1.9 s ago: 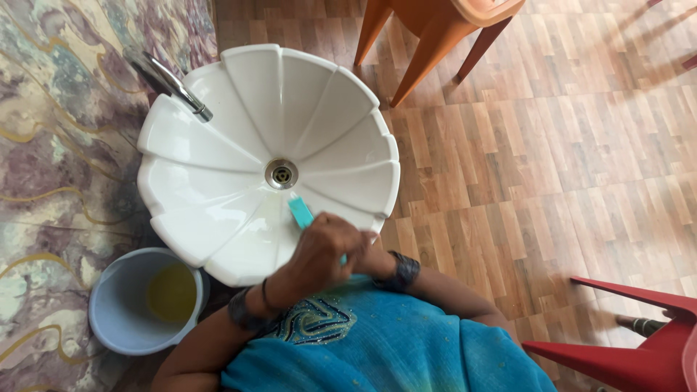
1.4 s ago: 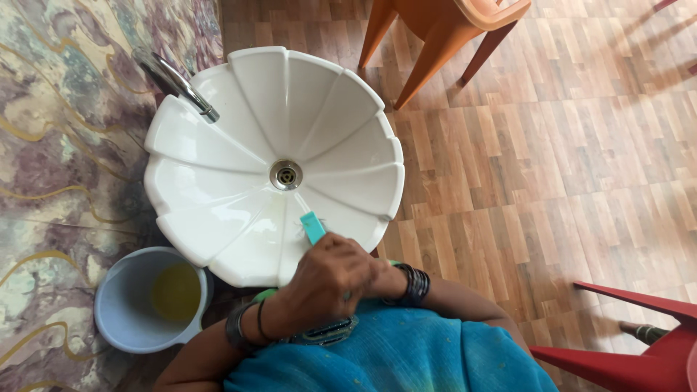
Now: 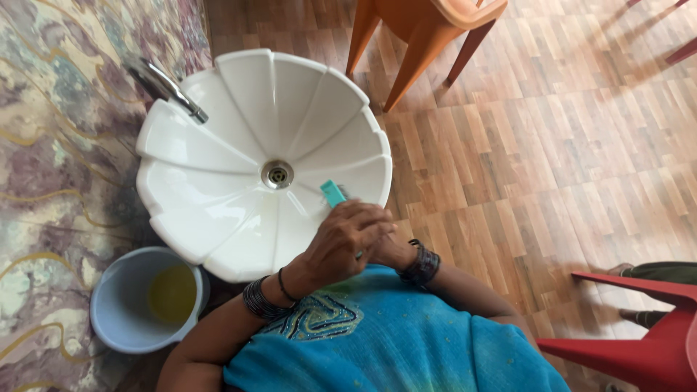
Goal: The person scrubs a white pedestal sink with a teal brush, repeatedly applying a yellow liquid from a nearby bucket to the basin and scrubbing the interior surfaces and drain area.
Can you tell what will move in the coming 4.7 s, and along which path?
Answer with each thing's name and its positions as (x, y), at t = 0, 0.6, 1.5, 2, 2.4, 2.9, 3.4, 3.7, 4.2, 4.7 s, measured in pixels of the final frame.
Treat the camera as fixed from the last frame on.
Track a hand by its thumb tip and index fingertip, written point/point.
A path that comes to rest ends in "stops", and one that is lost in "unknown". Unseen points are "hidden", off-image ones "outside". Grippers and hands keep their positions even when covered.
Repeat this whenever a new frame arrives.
teal scrub brush: (335, 196) (346, 192) (321, 159) (321, 157) (366, 130) (360, 100) (326, 145) (326, 144) (310, 140) (296, 76)
left hand: (370, 240)/(387, 227) (392, 245)/(404, 228) (384, 189)/(388, 178) (386, 197)/(388, 183) (418, 189)/(421, 173) (399, 181)/(409, 163) (395, 171)/(394, 160) (396, 179)/(395, 169) (382, 142)/(379, 139) (350, 150)/(355, 131)
right hand: (339, 238)/(333, 224) (350, 232)/(346, 221) (345, 203)/(334, 193) (350, 212)/(341, 197) (378, 199)/(370, 180) (363, 189)/(359, 158) (352, 181)/(342, 158) (353, 195)/(343, 171) (342, 167)/(332, 151) (314, 146)/(302, 137)

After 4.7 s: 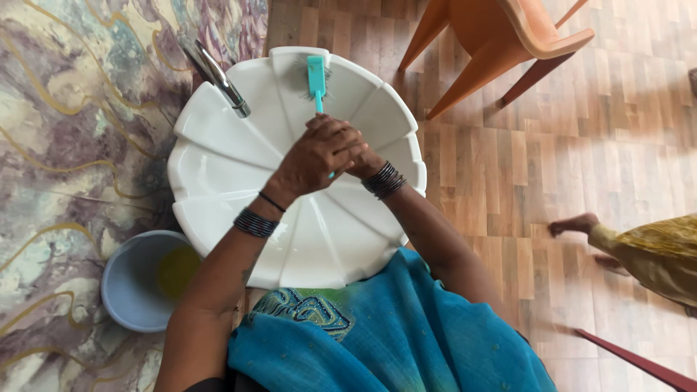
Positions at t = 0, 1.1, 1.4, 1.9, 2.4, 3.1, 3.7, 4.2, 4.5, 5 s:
teal scrub brush: (317, 84) (254, 131) (255, 126) (293, 171) (321, 142) (323, 215) (295, 167) (298, 176) (309, 223) (295, 181)
left hand: (352, 170)/(361, 152) (315, 209)/(320, 193) (315, 206)/(320, 189) (335, 231)/(343, 211) (366, 206)/(374, 196) (381, 260)/(384, 244) (348, 218)/(352, 210) (343, 231)/(347, 224) (358, 277)/(362, 269) (342, 234)/(347, 227)
right hand: (320, 155)/(312, 142) (279, 186)/(268, 180) (283, 176)/(269, 173) (300, 222)/(294, 204) (329, 203)/(326, 183) (342, 256)/(335, 232) (310, 219)/(306, 202) (310, 223)/(306, 207) (326, 254)/(317, 246) (315, 242)/(305, 223)

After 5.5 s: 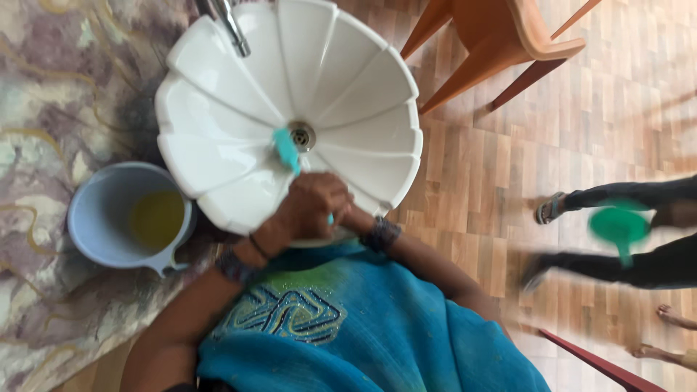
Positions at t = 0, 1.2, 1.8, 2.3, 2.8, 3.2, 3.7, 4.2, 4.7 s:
teal scrub brush: (289, 154) (352, 172) (333, 186) (322, 194) (297, 144) (290, 182) (288, 206) (278, 171) (286, 125)
left hand: (348, 207)/(348, 198) (373, 234)/(385, 212) (375, 247)/(386, 219) (362, 253)/(369, 236) (347, 196)/(350, 185) (358, 249)/(357, 224) (346, 278)/(348, 251) (315, 224)/(323, 215) (317, 196)/(321, 188)
right hand: (315, 215)/(305, 201) (330, 226)/(325, 216) (348, 239)/(342, 217) (338, 257)/(327, 233) (308, 212)/(298, 190) (315, 239)/(305, 220) (315, 258)/(306, 242) (294, 222)/(289, 212) (296, 200)/(293, 197)

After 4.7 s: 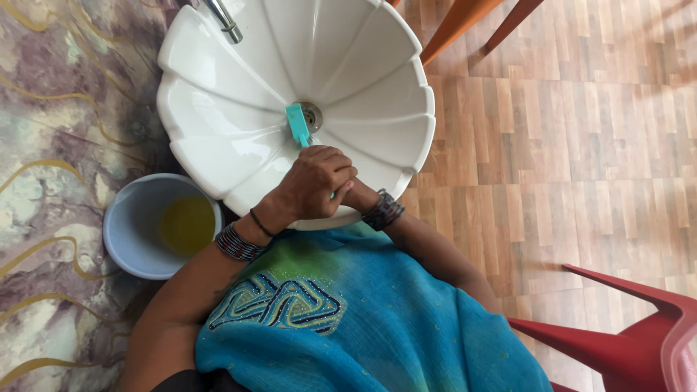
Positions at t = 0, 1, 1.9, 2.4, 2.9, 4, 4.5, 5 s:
teal scrub brush: (300, 128) (262, 201) (290, 171) (286, 146) (301, 159) (380, 181) (327, 150) (346, 64)
left hand: (349, 190)/(351, 182) (347, 247)/(345, 232) (357, 229)/(355, 213) (330, 193)/(334, 181) (355, 215)/(358, 199) (421, 269)/(430, 232) (376, 225)/(383, 190) (350, 160)/(378, 133)
right hand: (317, 199)/(314, 196) (310, 243)/(293, 229) (317, 232)/(307, 219) (289, 208)/(281, 194) (318, 223)/(309, 207) (394, 235)/(386, 218) (343, 213)/(332, 194) (331, 164)/(327, 143)

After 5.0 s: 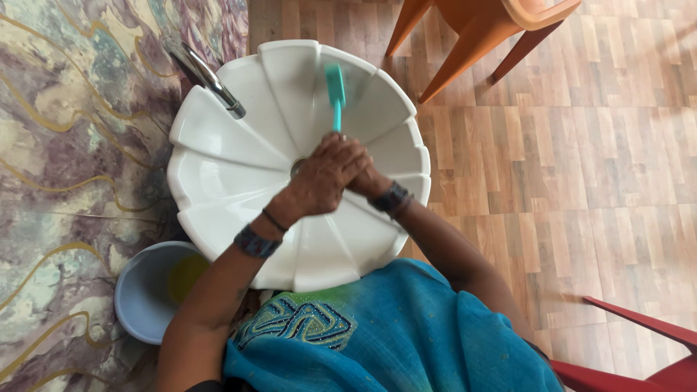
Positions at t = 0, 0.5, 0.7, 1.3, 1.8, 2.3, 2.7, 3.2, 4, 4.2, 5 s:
teal scrub brush: (337, 91) (320, 67) (320, 128) (313, 119) (285, 89) (302, 85) (301, 177) (290, 157) (320, 151) (325, 65) (335, 167)
left hand: (342, 188)/(368, 162) (342, 160)/(360, 136) (345, 204)/(361, 173) (337, 195)/(350, 164) (327, 172)/(335, 141) (334, 172)/(344, 143) (341, 245)/(350, 206) (329, 227)/(339, 187) (352, 230)/(366, 195) (339, 167)/(356, 140) (359, 245)/(376, 213)
right hand: (329, 186)/(324, 166) (318, 158)/(314, 138) (326, 189)/(320, 171) (320, 183)/(314, 163) (311, 174)/(304, 155) (313, 182)/(306, 165) (316, 200)/(308, 188) (312, 212)/(304, 196) (328, 206)/(318, 191) (325, 172)/(316, 154) (344, 219)/(337, 199)

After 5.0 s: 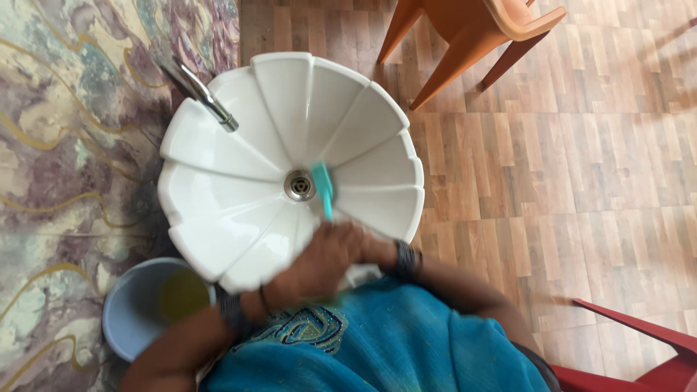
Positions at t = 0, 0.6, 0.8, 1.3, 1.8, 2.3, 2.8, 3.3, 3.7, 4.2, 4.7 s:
teal scrub brush: (323, 185) (338, 211) (350, 170) (333, 187) (345, 210) (350, 243) (312, 227) (293, 180) (290, 201) (315, 232) (352, 235)
left hand: (350, 265)/(366, 231) (350, 297)/(375, 267) (358, 262)/(380, 230) (352, 276)/(373, 243) (373, 281)/(389, 253) (380, 323)/(387, 325) (362, 265)/(364, 262) (343, 220)/(342, 218) (349, 245)/(348, 244) (373, 305)/(377, 299) (401, 308)/(391, 307)
right hand: (334, 236)/(327, 216) (347, 270)/(339, 245) (347, 241)/(340, 220) (340, 245)/(333, 224) (358, 257)/(352, 231) (331, 268)/(321, 249) (325, 250)/(314, 233) (323, 245)/(313, 229) (319, 250)/(309, 238) (333, 293)/(317, 281) (345, 285)/(340, 278)

